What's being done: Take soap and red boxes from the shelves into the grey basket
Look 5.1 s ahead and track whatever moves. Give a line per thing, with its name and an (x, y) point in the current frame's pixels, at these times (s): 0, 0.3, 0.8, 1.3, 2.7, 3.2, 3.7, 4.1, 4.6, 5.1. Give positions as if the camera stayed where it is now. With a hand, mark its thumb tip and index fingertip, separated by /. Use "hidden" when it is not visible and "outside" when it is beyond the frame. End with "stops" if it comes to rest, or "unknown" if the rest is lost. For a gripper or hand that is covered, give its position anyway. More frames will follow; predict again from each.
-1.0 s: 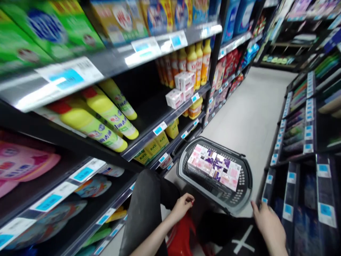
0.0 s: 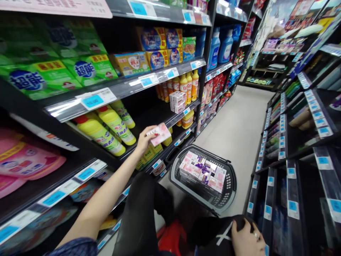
pink LUX soap box: (159, 133) (179, 202) (187, 206) (185, 209) (175, 199) (194, 218) (183, 209) (185, 216) (200, 155) (198, 157)
pink LUX soap box: (162, 139) (179, 212) (186, 217) (183, 219) (179, 213) (188, 221) (177, 209) (179, 229) (184, 215) (183, 211)
left hand: (157, 136)/(156, 129) (174, 200)/(176, 193) (179, 224)/(181, 202) (181, 218)/(182, 208) unknown
right hand: (234, 218)/(239, 212) (184, 223)/(190, 195) (182, 226)/(189, 206) (183, 215)/(184, 212) (193, 216)/(188, 209) (192, 209)/(186, 210) (183, 222)/(186, 206) (183, 230)/(184, 208) (197, 160)/(201, 152) (197, 162)/(199, 154)

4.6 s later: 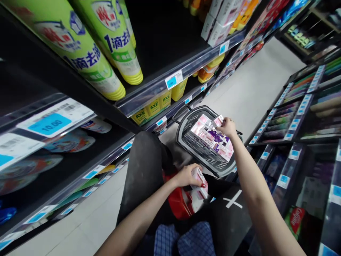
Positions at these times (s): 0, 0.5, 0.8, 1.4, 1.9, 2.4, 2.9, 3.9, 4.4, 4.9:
pink LUX soap box: (200, 181) (200, 178) (200, 178) (200, 178) (200, 179) (202, 173) (201, 171) (210, 138) (207, 135) (208, 134)
left hand: (203, 187)/(202, 171) (204, 183)/(202, 169) (204, 184)/(202, 169) (204, 185)/(202, 170) (204, 186)/(202, 170) (203, 182)/(201, 165) (198, 171)/(198, 163) (215, 145)/(205, 135) (214, 142)/(203, 134) (214, 141)/(203, 132)
right hand: (217, 128)/(222, 120) (213, 130)/(216, 121) (213, 130)/(215, 122) (212, 130)/(217, 120) (214, 131)/(216, 123) (216, 127)/(221, 119) (206, 180)/(208, 166) (227, 173)/(220, 170) stops

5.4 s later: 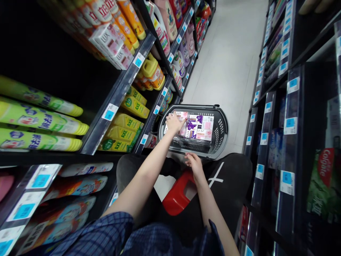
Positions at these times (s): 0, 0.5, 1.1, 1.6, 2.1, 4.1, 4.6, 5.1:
pink LUX soap box: (106, 38) (106, 38) (106, 38) (105, 33) (74, 42) (145, 178) (153, 170) (149, 183)
pink LUX soap box: (112, 48) (112, 48) (112, 48) (113, 43) (84, 54) (156, 180) (164, 173) (160, 173)
left hand: (186, 119)/(174, 113) (190, 117)/(185, 112) (152, 73)/(138, 58) (115, 44)/(89, 31) (65, 49)/(58, 42) (152, 166)/(163, 164) (154, 165)/(165, 163) unknown
right hand: (187, 153)/(186, 154) (185, 153)/(183, 154) (187, 152)/(187, 153) (188, 151)/(189, 153) (185, 150)/(187, 152) (141, 202)/(145, 185) (148, 195)/(153, 179) (152, 190)/(160, 174)

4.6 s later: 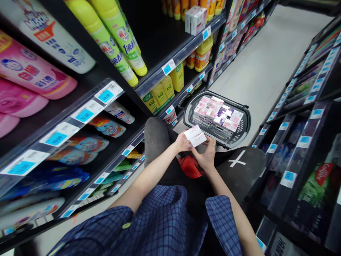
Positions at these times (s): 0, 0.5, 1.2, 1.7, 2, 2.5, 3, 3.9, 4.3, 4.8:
pink LUX soap box: (192, 133) (191, 140) (193, 112) (202, 106) (199, 109) (200, 109) (200, 109) (201, 110) (201, 111) (203, 107)
pink LUX soap box: (198, 139) (200, 137) (210, 134) (213, 132) stops
right hand: (192, 146)/(203, 136) (194, 145)/(206, 136) (213, 136)/(217, 134) stops

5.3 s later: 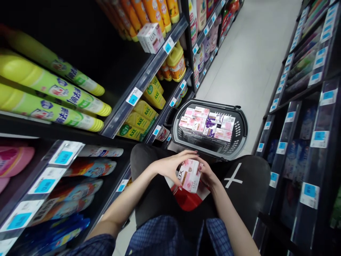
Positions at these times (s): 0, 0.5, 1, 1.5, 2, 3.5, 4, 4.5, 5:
pink LUX soap box: (189, 175) (182, 123) (188, 109) stops
pink LUX soap box: (150, 35) (150, 35) (150, 35) (150, 35) (150, 35) (150, 35) (151, 33) (150, 36) (134, 45)
pink LUX soap box: (153, 45) (153, 45) (153, 45) (153, 45) (153, 45) (153, 45) (156, 43) (155, 45) (138, 55)
left hand: (182, 187)/(199, 155) (180, 137)/(186, 115) (183, 115)/(189, 103) (191, 110)/(192, 107) (193, 110)/(193, 107) (190, 132)/(194, 118) (157, 38)/(139, 16) (153, 43)/(143, 31) (122, 37)/(120, 38)
right hand: (198, 166)/(190, 157) (202, 154)/(196, 151) (204, 154)/(200, 153) (204, 153)/(200, 152) (204, 153)/(200, 152) (205, 153)/(201, 153) (207, 154)/(204, 153) (204, 153)/(202, 154) (202, 152)/(201, 152)

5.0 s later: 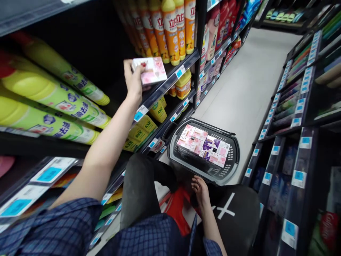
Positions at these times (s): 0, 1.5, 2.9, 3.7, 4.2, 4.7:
pink LUX soap box: (150, 70) (182, 182) (206, 173) (222, 144) stops
pink LUX soap box: (151, 79) (182, 189) (187, 200) stops
left hand: (142, 67)/(140, 67) (172, 189)/(178, 186) (180, 196)/(183, 191) (179, 188)/(181, 187) stops
right hand: (197, 179)/(195, 177) (177, 207)/(184, 189) (200, 184)/(205, 173) (222, 151)/(223, 141) stops

